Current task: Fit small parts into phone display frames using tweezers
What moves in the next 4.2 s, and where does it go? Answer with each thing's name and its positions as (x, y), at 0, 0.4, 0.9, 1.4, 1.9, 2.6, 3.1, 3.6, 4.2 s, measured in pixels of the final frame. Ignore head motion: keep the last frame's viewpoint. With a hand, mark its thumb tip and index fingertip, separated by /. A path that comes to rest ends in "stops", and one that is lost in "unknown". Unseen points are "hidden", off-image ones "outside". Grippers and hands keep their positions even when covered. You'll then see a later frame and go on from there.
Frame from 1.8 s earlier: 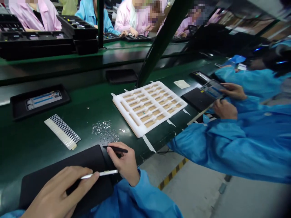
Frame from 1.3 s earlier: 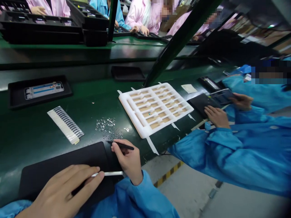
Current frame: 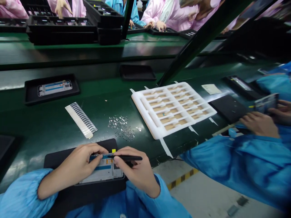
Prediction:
black tweezers: (127, 157) (128, 157) (129, 158) (126, 165) (131, 158) (137, 154) (138, 152) (130, 176) (127, 174)
sheet of thin adhesive strips: (81, 120) (81, 120) (81, 120) (81, 120) (81, 118) (81, 119) (75, 122) stops
left hand: (104, 154)/(109, 154) (105, 154)/(109, 155) (105, 153)/(108, 155) (104, 153)/(109, 154) (96, 139)/(96, 137) (94, 135)/(93, 135) (91, 134)/(91, 135) (106, 155)/(105, 162) (101, 156)/(102, 158)
right hand: (116, 157)/(113, 156) (116, 156)/(113, 156) (118, 156)/(114, 155) (116, 160)/(110, 157) (121, 155)/(117, 154) (127, 150)/(123, 148) (129, 148)/(124, 147) (119, 164)/(114, 158) (118, 160)/(112, 159)

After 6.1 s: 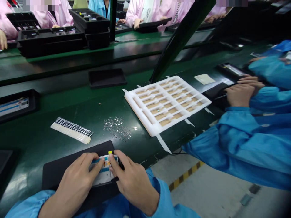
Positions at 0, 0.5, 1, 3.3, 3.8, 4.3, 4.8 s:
black tweezers: (119, 165) (128, 169) (131, 177) (119, 161) (151, 155) (151, 136) (146, 138)
phone display frame with blue strips: (101, 171) (102, 170) (85, 130) hidden (92, 81) stops
left hand: (95, 166)/(102, 160) (103, 177)/(102, 162) (83, 139)/(77, 127) unknown
right hand: (113, 167)/(109, 155) (123, 157)/(121, 154) (126, 160)/(124, 159) (117, 151)/(121, 155) (152, 149)/(139, 145) (144, 132)/(141, 132) (139, 134)/(136, 134)

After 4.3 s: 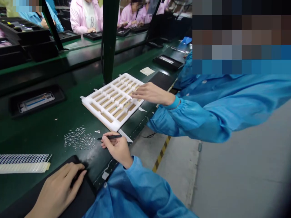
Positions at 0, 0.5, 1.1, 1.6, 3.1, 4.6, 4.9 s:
black tweezers: (110, 137) (107, 141) (109, 139) (110, 140) (106, 145) (78, 167) (78, 168)
phone display frame with blue strips: hidden (124, 112) (124, 112) (124, 112) (55, 199) (60, 198) (61, 197)
left hand: (82, 175)/(84, 170) (81, 175)/(85, 173) (81, 174)/(86, 173) (104, 166)/(105, 160) (47, 192)/(62, 178) (61, 180)/(70, 176) (61, 180)/(69, 176)
right hand: (101, 137)/(102, 137) (100, 140)/(99, 140) (99, 139)/(100, 140) (100, 140)/(100, 140) (95, 147)/(96, 148) (67, 173)/(66, 176) (68, 173)/(66, 175)

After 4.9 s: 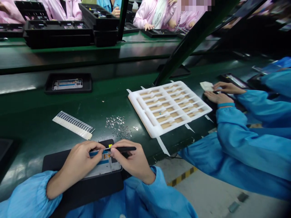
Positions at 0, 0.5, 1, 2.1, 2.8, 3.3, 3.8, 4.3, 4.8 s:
black tweezers: (122, 149) (123, 153) (122, 158) (134, 150) (137, 148) (127, 173) (117, 162) (114, 160) (110, 169)
left hand: (102, 151)/(105, 151) (103, 149)/(107, 150) (99, 153)/(103, 145) (93, 132)/(92, 131) (91, 140)/(88, 140) (106, 152)/(103, 155) (92, 156)/(95, 157) (92, 159)/(100, 156) (93, 159)/(103, 152)
right hand: (113, 149)/(110, 150) (112, 152)/(109, 151) (113, 155)/(109, 154) (125, 145)/(121, 145) (130, 144)/(123, 145) (112, 164)/(110, 163) (121, 153)/(113, 152) (116, 151)/(111, 151) (116, 160)/(110, 148)

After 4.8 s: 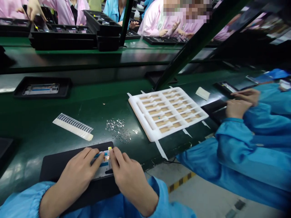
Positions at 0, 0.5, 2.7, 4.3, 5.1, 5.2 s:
black tweezers: (110, 171) (130, 167) (136, 142) (126, 140) (145, 146) (152, 147)
right hand: (115, 162)/(110, 150) (130, 154)/(123, 149) (134, 138)/(128, 138) (119, 136)/(116, 138) (139, 140)/(134, 142) (139, 142)/(135, 145)

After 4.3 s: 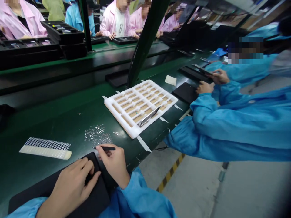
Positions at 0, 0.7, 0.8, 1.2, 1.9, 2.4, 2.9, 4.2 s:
black tweezers: (105, 148) (123, 149) (129, 148) (127, 148) (125, 149) (111, 166) (101, 168) (102, 171)
phone display frame with blue strips: (149, 116) (149, 116) (149, 116) (151, 113) (86, 187) (81, 190) stops
right hand: (97, 146)/(95, 149) (115, 146)/(113, 148) (115, 148)/(114, 151) (112, 151)/(116, 149) (115, 146)/(114, 146) (98, 168)/(97, 172) (88, 171)/(90, 175) (90, 172)/(87, 173)

